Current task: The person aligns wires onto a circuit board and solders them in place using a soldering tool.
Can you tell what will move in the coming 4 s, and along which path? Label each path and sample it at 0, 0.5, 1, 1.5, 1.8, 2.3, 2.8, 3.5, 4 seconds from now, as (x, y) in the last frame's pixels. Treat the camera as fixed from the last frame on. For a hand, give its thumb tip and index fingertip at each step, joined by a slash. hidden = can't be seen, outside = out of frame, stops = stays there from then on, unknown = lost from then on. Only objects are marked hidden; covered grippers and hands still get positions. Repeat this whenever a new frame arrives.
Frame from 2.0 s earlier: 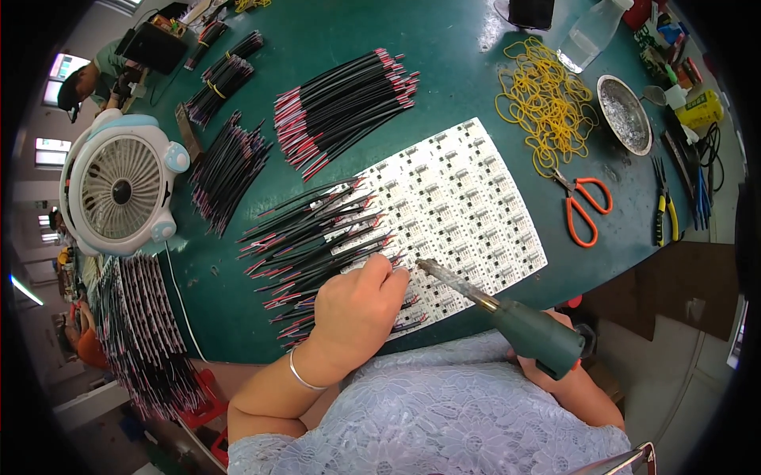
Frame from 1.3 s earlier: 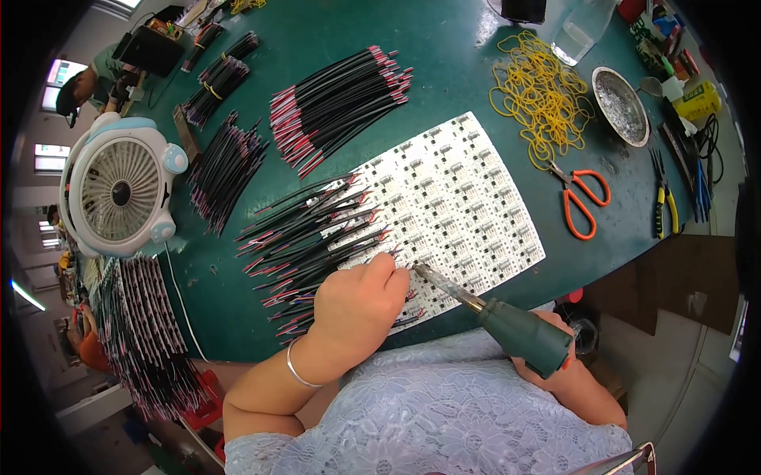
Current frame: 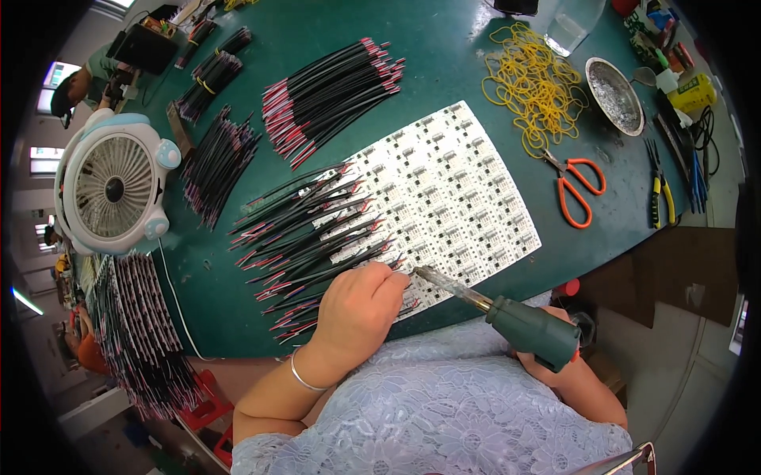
green soldering gun: (510, 318) (522, 325) (511, 322) (578, 245) (581, 237) (589, 243) (582, 289) (528, 332) (513, 338)
black sleeved wire: (409, 274) (407, 273) (410, 277) (372, 309) (349, 327) stops
black sleeved wire: hidden hidden hidden hidden hidden (223, 158) (281, 209) (418, 315) (420, 314)
left hand: (395, 293)/(404, 282) (395, 291)/(401, 283) (399, 288)/(403, 281) (389, 289)/(392, 282) (233, 172)/(227, 165) (230, 164)/(225, 158) (341, 272)/(354, 255) (398, 316)/(413, 301) (401, 315)/(414, 301)
right hand: (512, 347)/(513, 324) (513, 362)/(514, 328) (515, 357)/(515, 333) (577, 295)/(558, 249) (586, 285)/(565, 245) (587, 291)/(567, 247) (577, 336)/(561, 285) (522, 362)/(520, 351) (517, 369)/(516, 346)

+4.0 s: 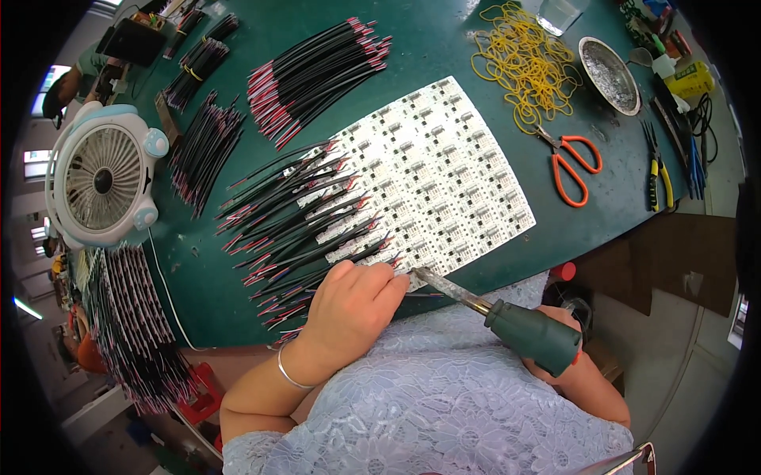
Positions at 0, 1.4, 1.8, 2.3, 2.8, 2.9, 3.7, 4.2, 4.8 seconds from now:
green soldering gun: (509, 322) (585, 298) (611, 241) (596, 207) (590, 186) (593, 189) (521, 135) (511, 159) (489, 180)
bunch of black wires with red and white tips: hidden hidden hidden (322, 97) (282, 76) (283, 96) (299, 190) (318, 194) (323, 191)
left hand: (390, 297)/(403, 282) (390, 303)/(404, 288) (186, 181)/(174, 159) (333, 55)/(345, 36) (336, 46)/(334, 32) (338, 70)/(339, 53) (327, 167)/(334, 148) (346, 171)/(359, 147) (347, 170)/(361, 148)
right hand: (513, 353)/(512, 330) (561, 346)/(555, 296) (599, 283)/(577, 243) (585, 250)/(578, 201) (585, 229)/(570, 184) (588, 233)/(574, 190) (530, 166)/(507, 143) (509, 196)/(497, 177) (501, 217)/(492, 183)

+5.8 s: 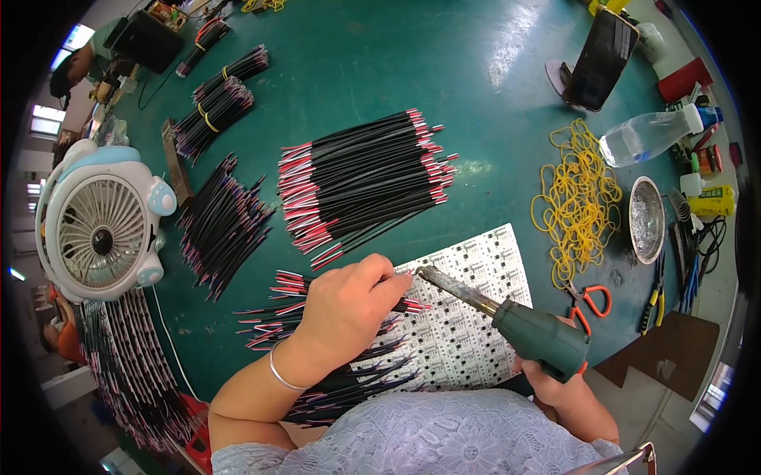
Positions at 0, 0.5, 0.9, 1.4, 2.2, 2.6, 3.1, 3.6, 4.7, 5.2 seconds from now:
green soldering gun: (516, 323) (533, 324) (518, 325) (554, 321) (530, 341) (516, 339) (532, 342) (514, 345) (526, 348) (561, 337)
bunch of black wires with red and white tips: (351, 294) (349, 294) (350, 289) (346, 293) (349, 314) (353, 314) (356, 313) (355, 313) (353, 311) (340, 347)
black wire with red and white tips: (398, 273) (398, 272) (399, 272) (397, 273) (351, 287) stops
black wire with red and white tips: hidden hidden hidden hidden (401, 294) (405, 290) (405, 289) (407, 290) (405, 292) (354, 310)
left hand: (383, 295)/(405, 279) (381, 296)/(404, 280) (381, 291)/(404, 282) (386, 297)/(403, 284) (390, 318)/(405, 300) (396, 315)/(407, 299) (399, 313)/(406, 299) (399, 316)/(408, 301) (399, 319)/(409, 305) (386, 352)/(402, 333)
right hand: (514, 367)/(512, 343) (522, 371)/(520, 349) (515, 370)/(516, 346) (547, 368)/(542, 318) (520, 380)/(519, 354) (509, 380)/(510, 356) (517, 384)/(516, 364) (508, 385)/(511, 363) (517, 384)/(517, 365) (556, 379)/(546, 330)

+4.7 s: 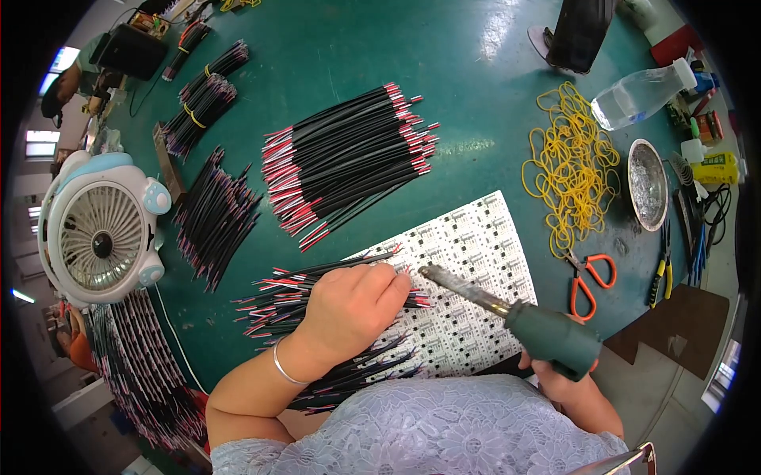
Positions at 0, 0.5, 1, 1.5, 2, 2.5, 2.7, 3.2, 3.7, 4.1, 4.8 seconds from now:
green soldering gun: (528, 323) (563, 311) (537, 335) (538, 334) (535, 335) (532, 336) (532, 336) (522, 334) (518, 334) (532, 336) (516, 339)
bunch of black wires with red and white tips: (348, 292) (336, 333) (354, 316) (351, 314) (353, 318) stops
black wire with red and white tips: (398, 270) (345, 289) stops
left hand: (392, 297)/(401, 282) (377, 330)/(390, 309) (392, 311)/(407, 296) (387, 318)/(400, 298) (392, 317)/(409, 298) (388, 319)/(408, 300) (395, 317)/(412, 300) (399, 312)/(411, 295) stops
right hand: (520, 362)/(520, 342) (560, 355)/(548, 304) (524, 370)/(522, 345) (527, 365)/(524, 346) (525, 366)/(524, 347) (525, 367)/(522, 346) (523, 367)/(521, 345) (514, 373)/(514, 352) (513, 374)/(512, 355) (519, 377)/(516, 359) (510, 379)/(513, 357)

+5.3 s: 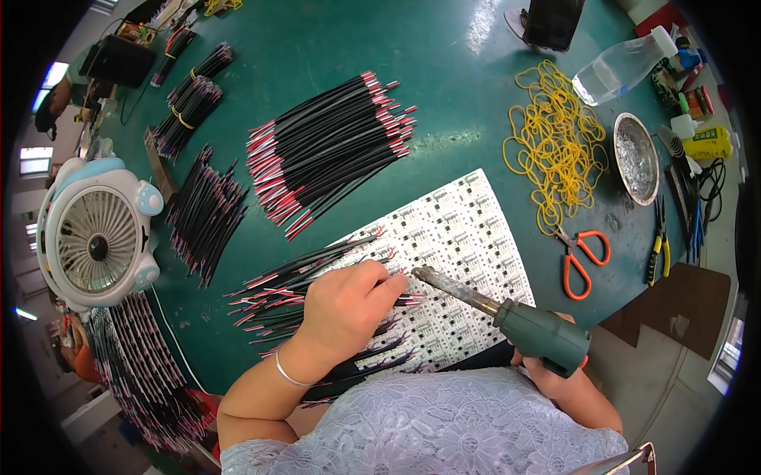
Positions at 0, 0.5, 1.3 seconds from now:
green soldering gun: (517, 322) (521, 322) (538, 331)
bunch of black wires with red and white tips: (342, 300) (344, 302) (350, 328)
left hand: (384, 294)/(400, 283) (384, 294)/(398, 283) (380, 318)/(396, 301)
right hand: (511, 356)/(516, 327) (512, 360)/(513, 337) (526, 364)/(523, 347)

